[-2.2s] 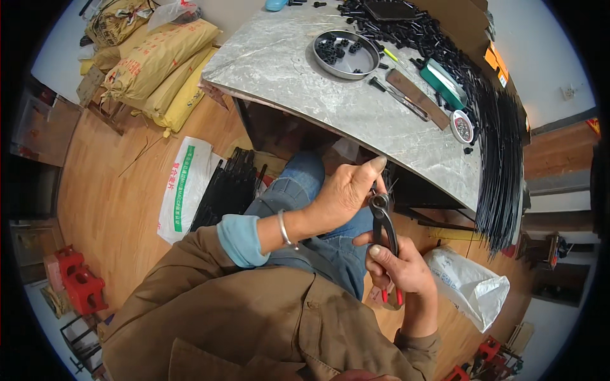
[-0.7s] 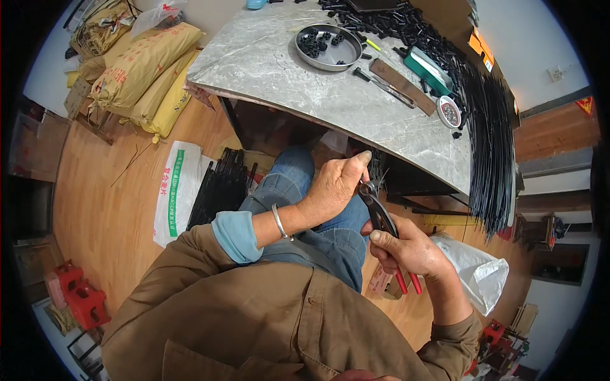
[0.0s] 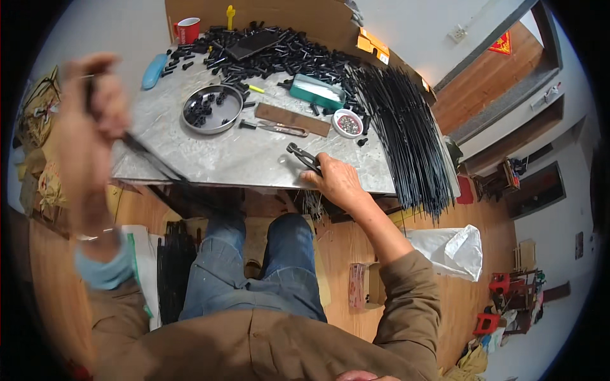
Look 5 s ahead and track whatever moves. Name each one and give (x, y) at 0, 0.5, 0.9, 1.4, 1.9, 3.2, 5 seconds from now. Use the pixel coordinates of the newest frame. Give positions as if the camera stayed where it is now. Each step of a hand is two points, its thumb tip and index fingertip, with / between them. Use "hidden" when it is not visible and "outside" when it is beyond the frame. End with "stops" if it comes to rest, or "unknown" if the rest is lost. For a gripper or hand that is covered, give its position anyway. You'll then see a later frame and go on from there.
assembled black umbrella frame: (148, 155) (167, 247) (180, 252) (175, 235) hidden hidden hidden
bunch of black umbrella ribs: hidden hidden hidden (406, 130) (396, 129) (290, 17) (310, 59)
left hand: (75, 73)/(116, 67) (158, 229)/(156, 233) (171, 246)/(162, 247) (184, 236)/(183, 237) (199, 235)/(197, 233) (336, 6)/(329, 20) (317, 48)/(323, 40)
right hand: (301, 176)/(320, 169) (372, 132)/(382, 128) (399, 130)/(406, 132) (406, 120)/(414, 124) (384, 129)/(395, 131) (266, 93)/(264, 100) (338, 131)/(341, 121)

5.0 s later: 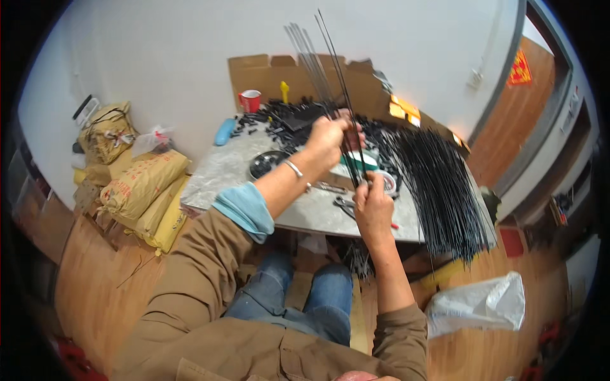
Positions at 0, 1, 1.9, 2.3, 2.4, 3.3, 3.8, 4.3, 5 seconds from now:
bunch of black umbrella ribs: (341, 129) (335, 150) (359, 137) (346, 134) (344, 137) (317, 199) (322, 204) (315, 196) (316, 191)
left hand: (346, 120)/(351, 113) (345, 109)/(356, 115) (373, 122)/(374, 128) (359, 122)/(364, 124) (358, 125)/(363, 126) (320, 219)/(330, 219) (313, 218)/(316, 212) (332, 181)/(340, 180) (333, 178)/(341, 178)
right hand: (365, 183)/(368, 175) (417, 178)/(419, 182) (376, 166)/(378, 162) (367, 202)/(375, 196) (365, 219)/(373, 212) (341, 179)/(339, 153) (328, 168)/(317, 169) (329, 206)/(323, 194) (352, 156)/(355, 155)

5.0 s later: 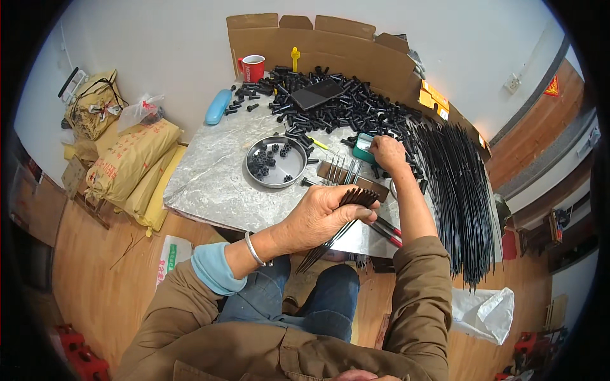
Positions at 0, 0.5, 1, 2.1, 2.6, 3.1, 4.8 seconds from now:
bunch of black umbrella ribs: (340, 221) (340, 223) (338, 225) (339, 227) (343, 229) (337, 229) (348, 232)
thin silver wire: hidden (403, 125) (378, 192) stops
left hand: (365, 209)/(374, 205) (363, 205)/(372, 201) (362, 198)/(370, 195) (366, 203)/(374, 202) (372, 211)/(380, 208) (366, 218)/(375, 206) (369, 223)/(376, 210)
right hand: (373, 148)/(376, 147) (405, 132)/(403, 132) (395, 200)/(391, 192) (397, 196)/(399, 191) (392, 200)/(396, 197) (390, 193)/(391, 191) (393, 195)/(395, 191)

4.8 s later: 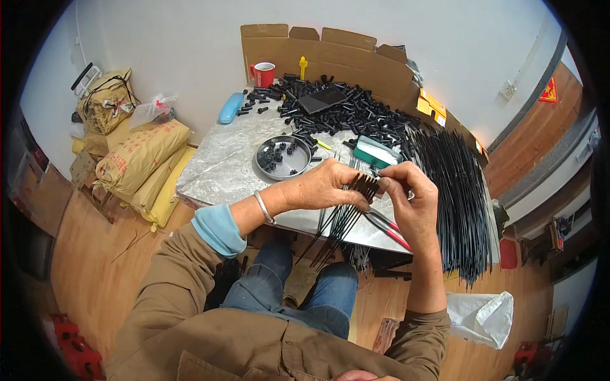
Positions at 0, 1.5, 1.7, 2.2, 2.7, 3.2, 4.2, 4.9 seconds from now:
bunch of black umbrella ribs: (345, 215) (344, 222) (339, 226) (339, 228) (334, 232) (332, 224) stops
thin silver wire: (373, 177) (363, 175) (362, 179) (408, 174) (403, 205) (374, 231) (336, 238) (339, 236)
thin silver wire: hidden hidden hidden hidden (356, 174) (349, 172) (344, 166) (344, 166)
left hand: (364, 207)/(371, 197) (340, 244)/(349, 205) (341, 246)/(346, 204) (341, 245)/(347, 201) (335, 253)/(344, 207) (331, 253)/(342, 209) stops
right hand: (385, 180)/(386, 177) (365, 168)/(360, 162) (366, 166)/(362, 160) (377, 165)/(376, 161) (364, 173)/(362, 170) (359, 173)/(358, 170) (353, 167)/(356, 166) (356, 168)/(356, 166)

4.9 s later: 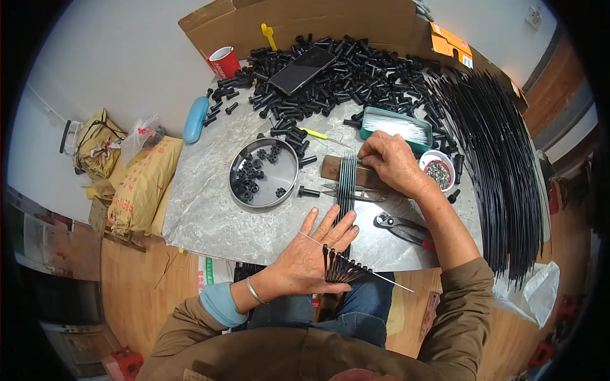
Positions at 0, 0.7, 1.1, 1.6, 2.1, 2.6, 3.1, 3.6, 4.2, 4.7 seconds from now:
thin silver wire: (356, 264) (363, 252) (363, 253) (350, 268) (352, 282) (356, 291) (361, 289) (365, 288) (372, 289) (379, 289)
thin silver wire: hidden hidden hidden hidden (386, 123) (362, 166) (365, 166) (364, 165) (359, 164) (358, 164)
right hand: (367, 158)/(367, 155) (378, 158)/(378, 153) (372, 157)/(371, 154) (393, 126)/(395, 123) (400, 125)/(401, 123) (386, 168)/(381, 164) (390, 168)/(383, 164) (389, 167)/(383, 164) (381, 166)/(377, 164) (376, 158)/(375, 154)

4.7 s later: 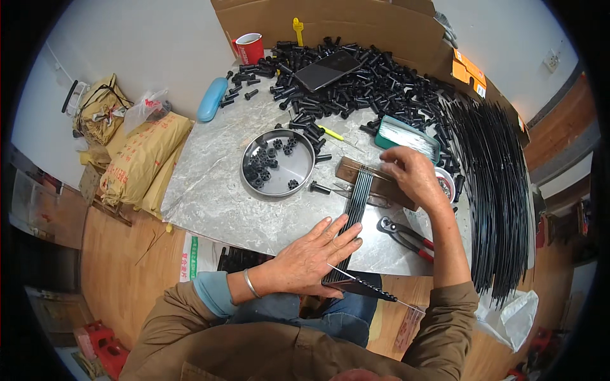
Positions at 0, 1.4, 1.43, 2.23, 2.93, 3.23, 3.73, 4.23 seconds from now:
bunch of black umbrella ribs: (347, 248) (319, 327) (320, 327) (335, 262) (353, 327) (315, 376) (319, 352) (323, 346)
thin silver wire: (363, 172) hidden hidden hidden (356, 311) (353, 308) (349, 304) (353, 303)
thin silver wire: (369, 169) hidden hidden hidden (351, 306) (344, 298) (345, 299) (351, 298)
left hand: (336, 294)/(360, 239) (312, 330)/(310, 315) (313, 335)/(308, 329) (330, 292)/(335, 293) (363, 329)/(366, 327) (354, 310)/(359, 322) (352, 320)/(364, 302) (346, 313)/(360, 302)
right hand: (387, 166)/(386, 161) (329, 333)/(326, 328) (331, 335)/(326, 328) (303, 316)/(301, 298) (419, 287)/(403, 268) outside (377, 310)/(379, 308) (381, 307)/(384, 310)

